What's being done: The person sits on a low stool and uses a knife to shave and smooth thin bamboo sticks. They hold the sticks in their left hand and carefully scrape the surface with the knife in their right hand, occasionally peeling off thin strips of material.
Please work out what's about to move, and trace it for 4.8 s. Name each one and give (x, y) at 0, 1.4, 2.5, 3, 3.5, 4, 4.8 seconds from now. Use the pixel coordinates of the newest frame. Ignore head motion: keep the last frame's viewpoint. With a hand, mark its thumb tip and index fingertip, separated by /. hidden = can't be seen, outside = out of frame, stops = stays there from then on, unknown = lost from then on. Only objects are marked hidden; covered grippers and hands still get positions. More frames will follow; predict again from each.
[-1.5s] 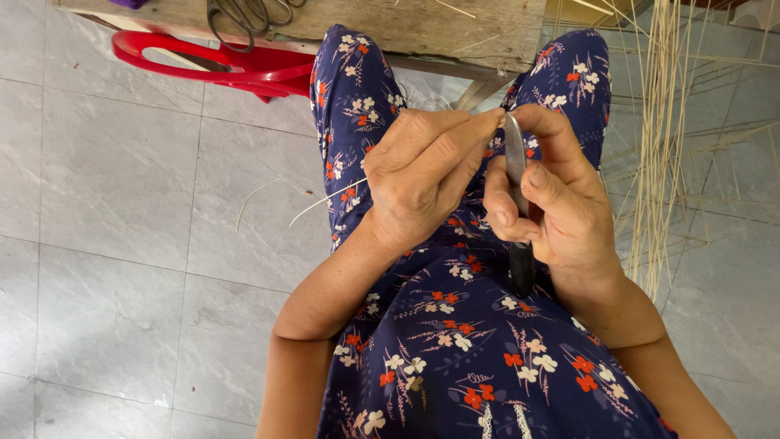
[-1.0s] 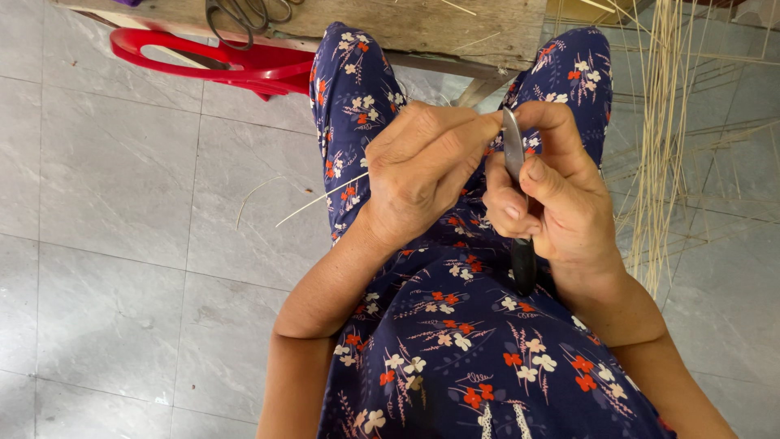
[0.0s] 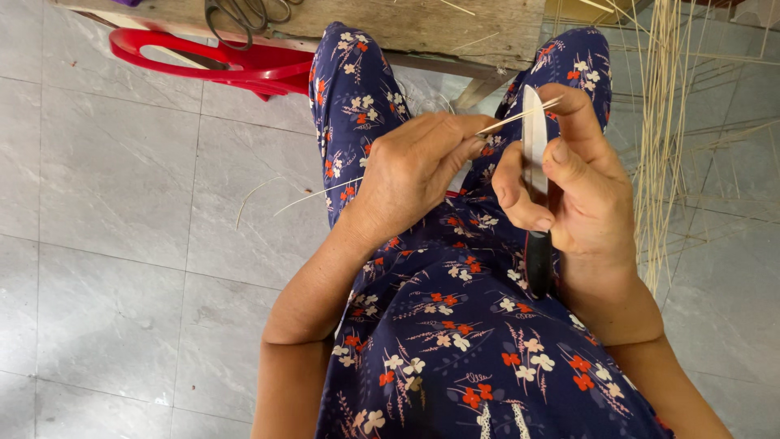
knife with black handle: (536, 190) (511, 185) (496, 179) (484, 182) (470, 185) (483, 172) (499, 159)
thin bamboo stick: (420, 156) (520, 110) (498, 103) (518, 70) (516, 22) (463, 80) (480, 84)
left hand: (478, 144)/(485, 121) (452, 146)/(454, 118) (444, 134)/(450, 127) (469, 116)/(475, 81) (522, 19)/(509, 12) (497, 26)/(476, 10) (458, 109)/(467, 91)
right hand: (557, 144)/(533, 106) (517, 132)/(485, 100) (504, 125)/(473, 100) (479, 124)/(447, 118) (451, 125)/(419, 122) (472, 113)/(446, 102) (503, 96)/(477, 91)

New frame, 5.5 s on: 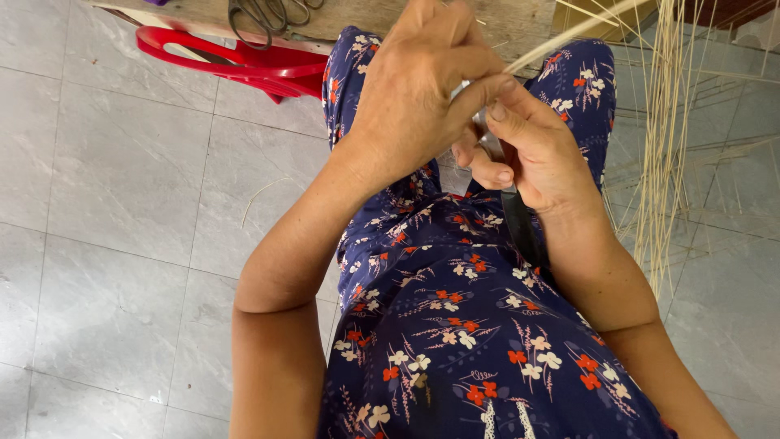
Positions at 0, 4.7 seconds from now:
knife with black handle: (502, 173) (489, 189)
thin bamboo stick: (524, 61) (401, 66)
left hand: (506, 84)/(498, 72) outside
right hand: (494, 103)/(470, 104) (459, 139)/(448, 137)

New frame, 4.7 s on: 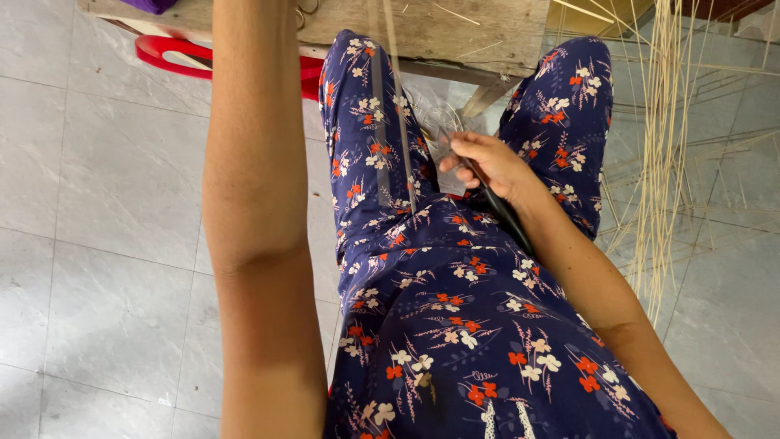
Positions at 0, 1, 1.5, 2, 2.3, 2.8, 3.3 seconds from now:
knife with black handle: (487, 193) (515, 198) (486, 186) (518, 172) (499, 184) (496, 218) (510, 178)
thin bamboo stick: (395, 73) (380, 44) (452, 127) (466, 142) (457, 146) (457, 135) (462, 147)
fine bamboo strip: (378, 85) (410, 65) (360, 114) stops
left hand: (379, 2)/(377, 2) (377, 50)/(378, 52) (412, 163)/(413, 159) (388, 209)/(394, 205) (413, 184)/(421, 176) (413, 176)/(431, 186) (414, 187)/(431, 193)
right hand: (456, 144)/(445, 142) (496, 136)/(473, 135) (465, 173)/(450, 118) (500, 146)/(492, 101) (479, 165)/(465, 121) (466, 210)/(436, 152) (493, 162)/(476, 121)

